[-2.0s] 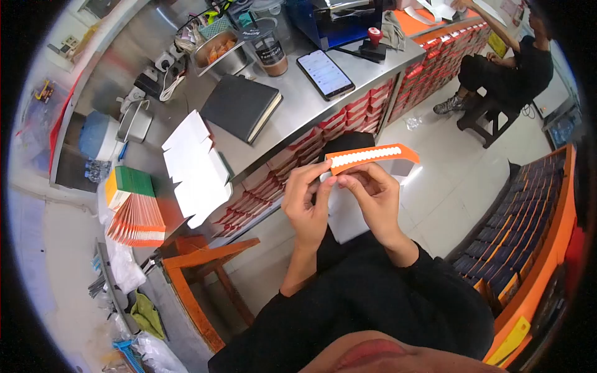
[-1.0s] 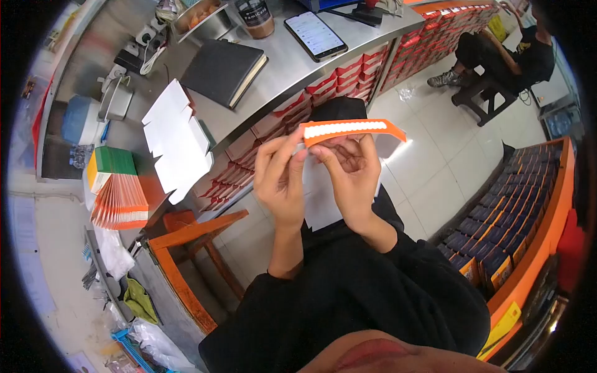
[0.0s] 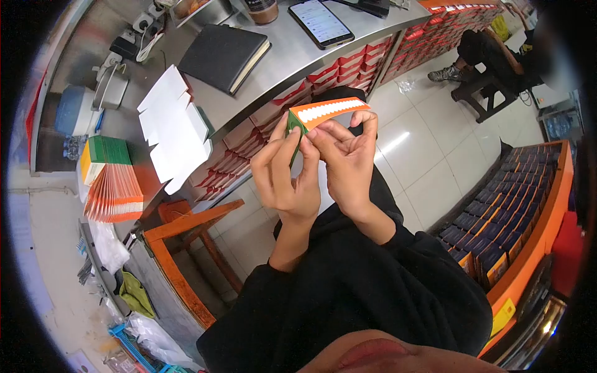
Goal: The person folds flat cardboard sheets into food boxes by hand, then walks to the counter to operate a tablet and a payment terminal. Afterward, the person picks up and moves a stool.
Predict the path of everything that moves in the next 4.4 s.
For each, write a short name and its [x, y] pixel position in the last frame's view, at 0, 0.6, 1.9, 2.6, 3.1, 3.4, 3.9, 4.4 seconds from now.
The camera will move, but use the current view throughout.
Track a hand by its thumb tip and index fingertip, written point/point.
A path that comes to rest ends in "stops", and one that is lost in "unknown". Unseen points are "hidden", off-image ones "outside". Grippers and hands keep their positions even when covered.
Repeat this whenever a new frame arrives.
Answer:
printed cardboard food box: [324, 126] [287, 140] [344, 146] [385, 132] [334, 143] [331, 129] [307, 117] [308, 103]
left hand: [301, 138]/[293, 129] [221, 139]/[198, 145] [317, 138]/[318, 132] [369, 178]/[349, 164] [293, 116]/[280, 103] [332, 130]/[314, 102] [328, 135]/[321, 120] [326, 134]/[314, 124]
right hand: [315, 134]/[350, 121] [338, 159]/[343, 149] [350, 133]/[390, 122] [368, 165]/[386, 132] [372, 139]/[365, 106] [354, 129]/[360, 96] [352, 135]/[390, 94] [348, 138]/[388, 111]

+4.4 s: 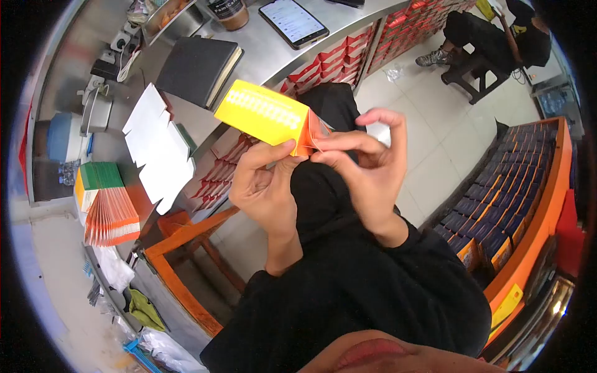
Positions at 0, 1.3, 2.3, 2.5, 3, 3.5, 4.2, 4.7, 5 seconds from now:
printed cardboard food box: [272, 118] [380, 109] [378, 141] [383, 164] [255, 178] [299, 153] [277, 159] [274, 185] [283, 157]
left hand: [296, 149]/[281, 140] [301, 149]/[288, 140] [315, 173]/[311, 173] [324, 182]/[313, 175] [298, 145]/[283, 137] [291, 147]/[288, 141] [285, 164]/[280, 140] [311, 178]/[292, 150] [312, 169]/[290, 148]
right hand: [321, 151]/[363, 115] [346, 171]/[369, 127] [338, 186]/[350, 161] [342, 190]/[340, 157] [363, 156]/[387, 120] [326, 176]/[313, 166] [329, 150]/[356, 112] [330, 172]/[343, 129] [327, 175]/[351, 137]

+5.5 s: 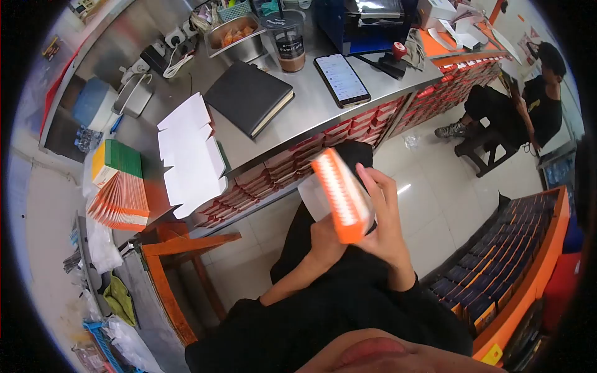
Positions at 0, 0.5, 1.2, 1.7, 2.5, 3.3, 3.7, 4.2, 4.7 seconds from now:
printed cardboard food box: [336, 196] [339, 222] [332, 184] [327, 214] [344, 237] [334, 243] [330, 255] [327, 237] [331, 221]
left hand: [353, 222]/[352, 217] [309, 196]/[316, 174] [349, 199]/[351, 182] [342, 212]/[340, 198] [350, 206]/[340, 182] [279, 196]/[296, 205] [302, 200]/[302, 218] [297, 200]/[290, 201] [311, 199]/[317, 187]
right hand: [338, 227]/[362, 169] [368, 187]/[358, 172] [358, 206]/[390, 175] [356, 218]/[402, 175] [351, 210]/[351, 200] [356, 221]/[357, 215] [343, 231]/[334, 222] [345, 215]/[343, 215] [347, 209]/[344, 213]

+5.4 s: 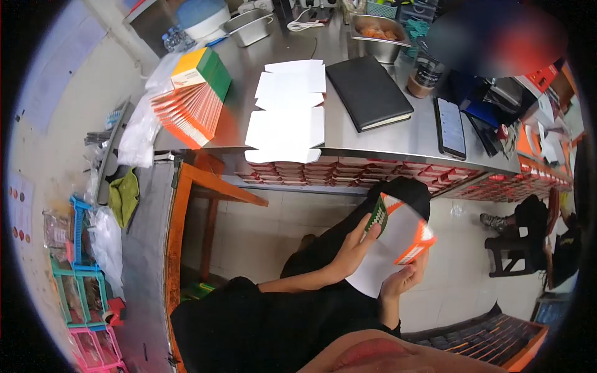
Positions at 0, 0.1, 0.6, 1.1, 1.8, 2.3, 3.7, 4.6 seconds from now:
printed cardboard food box: [389, 244] [399, 229] [372, 246] [128, 87] [178, 69] [176, 80] hidden hidden
printed cardboard food box: [287, 110] [287, 110] [287, 110] [287, 110] [287, 110] [287, 110] [287, 110] [267, 76]
left hand: [376, 226]/[378, 218] [373, 237]/[371, 227] [352, 258]/[364, 220] [143, 112]/[141, 97] [173, 85]/[183, 73] [153, 53]/[163, 73] [244, 92]/[231, 47] [245, 76]/[241, 74]
right hand: [412, 260]/[404, 247] [404, 255]/[402, 242] [378, 270]/[402, 213] [446, 182]/[449, 173] [432, 195]/[427, 195] [423, 199]/[418, 200] [418, 237]/[412, 233] [414, 228]/[410, 220]

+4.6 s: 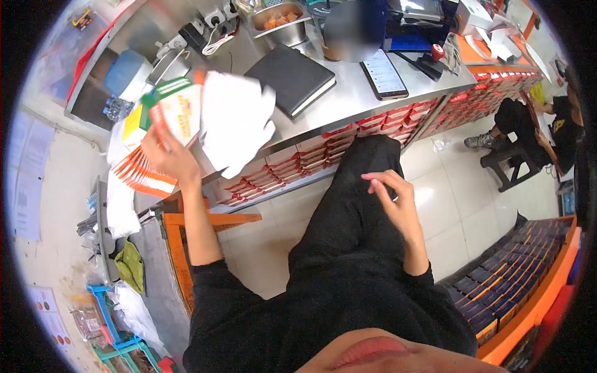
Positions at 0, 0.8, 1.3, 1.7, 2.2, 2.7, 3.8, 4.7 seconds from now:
printed cardboard food box: [191, 110] [143, 83] [90, 143] [205, 102] [365, 102] [353, 164] [458, 200] [399, 195]
stack of flat white cardboard sheets: [237, 123] [235, 110] [216, 124] [222, 126] [230, 129] stops
left hand: [165, 123]/[162, 123] [97, 108]/[93, 94] [83, 179]/[73, 182] [99, 144]/[98, 125] [423, 229]/[406, 177] [400, 203]/[402, 182] [421, 212]/[424, 197] [382, 178]/[384, 177]
right hand: [375, 182]/[368, 177] [271, 94]/[252, 74] [218, 185]/[213, 163] [293, 144]/[300, 99] [410, 178]/[412, 168] [415, 218]/[419, 201] [449, 225]/[469, 228] [414, 191]/[423, 184]

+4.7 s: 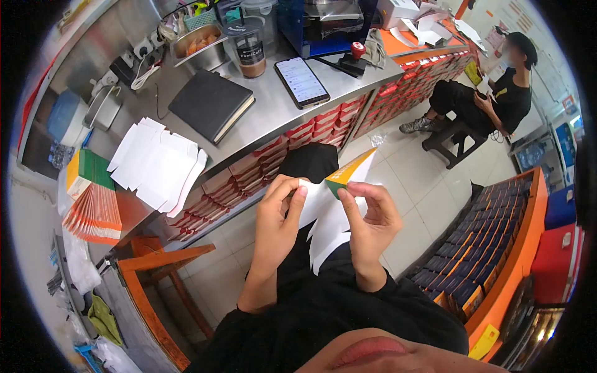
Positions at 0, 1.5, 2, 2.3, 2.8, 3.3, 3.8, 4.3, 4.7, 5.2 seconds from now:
printed cardboard food box: [333, 200] [347, 202] [340, 202] [322, 195] [319, 199] [307, 186] [292, 192] [281, 177] [298, 188] [323, 173]
left hand: [305, 189]/[308, 187] [327, 232]/[315, 223] [287, 185]/[284, 180] [280, 174]/[271, 158] [303, 193]/[307, 176] [323, 207]/[320, 188] [313, 210]/[305, 196] [314, 211]/[303, 198] [304, 211]/[311, 205] [307, 203]/[290, 188]
right hand: [342, 194]/[350, 186] [335, 228]/[336, 213] [364, 209]/[385, 190] [353, 196]/[351, 154] [345, 197]/[352, 163] [345, 204]/[376, 152] [335, 218]/[369, 151] [322, 217]/[376, 153] [334, 225]/[404, 157] [323, 216]/[357, 197]

